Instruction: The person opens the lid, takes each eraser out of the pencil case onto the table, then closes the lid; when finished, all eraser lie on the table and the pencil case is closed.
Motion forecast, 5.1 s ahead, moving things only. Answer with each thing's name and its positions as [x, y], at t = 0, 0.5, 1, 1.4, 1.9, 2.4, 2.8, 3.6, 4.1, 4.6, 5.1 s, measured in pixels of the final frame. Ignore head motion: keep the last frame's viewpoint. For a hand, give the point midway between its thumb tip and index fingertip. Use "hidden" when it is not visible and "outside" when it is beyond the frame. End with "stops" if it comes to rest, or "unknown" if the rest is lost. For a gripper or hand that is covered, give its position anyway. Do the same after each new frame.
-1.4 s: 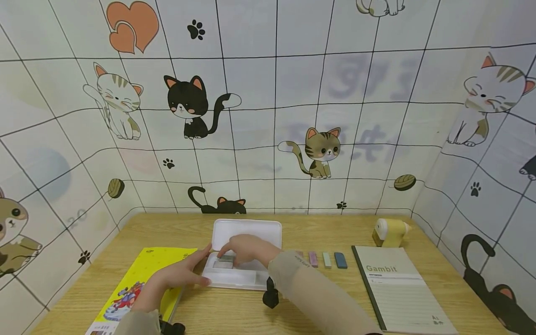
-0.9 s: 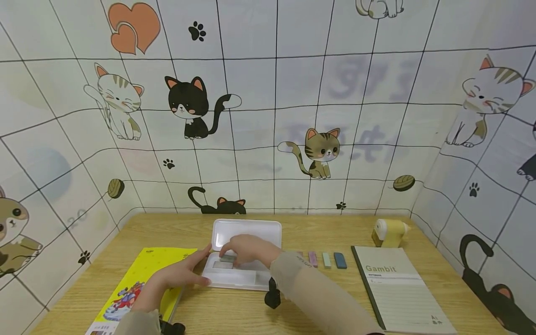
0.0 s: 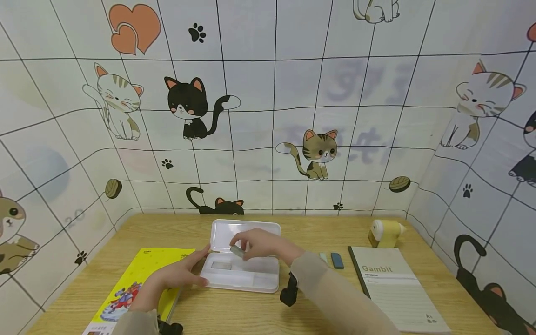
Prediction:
grey-green eraser: [237, 251] [251, 251] [267, 252] [287, 258] [313, 263] [329, 274] [329, 277] stops
right hand: [240, 254] [253, 253] [270, 255] [289, 261] [315, 268] [330, 278] [331, 280] [330, 282] [329, 284] [329, 280] [294, 262]

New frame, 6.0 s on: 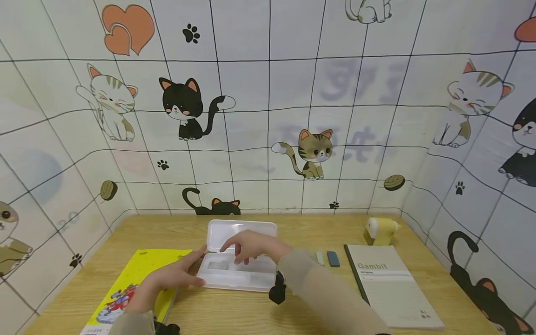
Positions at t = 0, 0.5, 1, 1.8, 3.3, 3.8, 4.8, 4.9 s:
pale grey eraser: [219, 265] [219, 265] [219, 265] [217, 266] [240, 254] [257, 254] [313, 262] [318, 264]
right hand: [232, 259] [226, 263] [223, 265] [223, 265] [243, 256] [262, 256] [316, 263] [321, 264]

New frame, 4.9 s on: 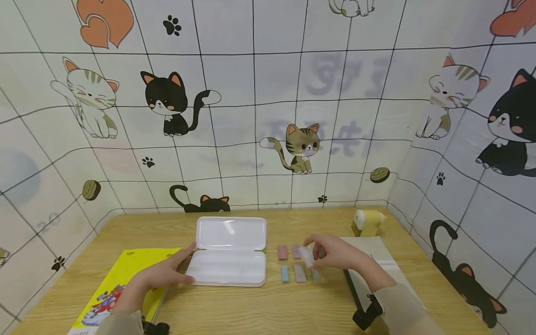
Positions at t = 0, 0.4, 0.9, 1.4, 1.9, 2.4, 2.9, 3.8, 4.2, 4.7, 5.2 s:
pale grey eraser: [307, 257] [323, 260] [328, 265] stops
right hand: [310, 257] [325, 261] [331, 265] [332, 269] [331, 272] [331, 273] [328, 269] [269, 216] [260, 215] [256, 220] [252, 236]

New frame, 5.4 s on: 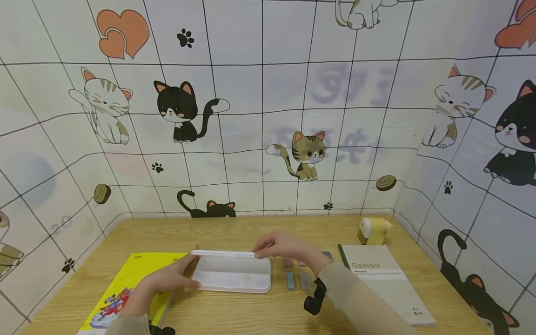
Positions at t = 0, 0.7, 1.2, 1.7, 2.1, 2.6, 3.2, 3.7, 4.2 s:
white plastic pencil case: [233, 271] [231, 272] [233, 271] [232, 270] [233, 271] [233, 271] [236, 271] [243, 265] [242, 264]
left hand: [203, 266] [201, 251] [213, 255] [217, 264] [216, 269] [216, 274] [218, 275] [225, 266] [226, 261]
right hand: [257, 254] [257, 262] [258, 264] [257, 267] [258, 272] [258, 277] [261, 278] [267, 270] [266, 268]

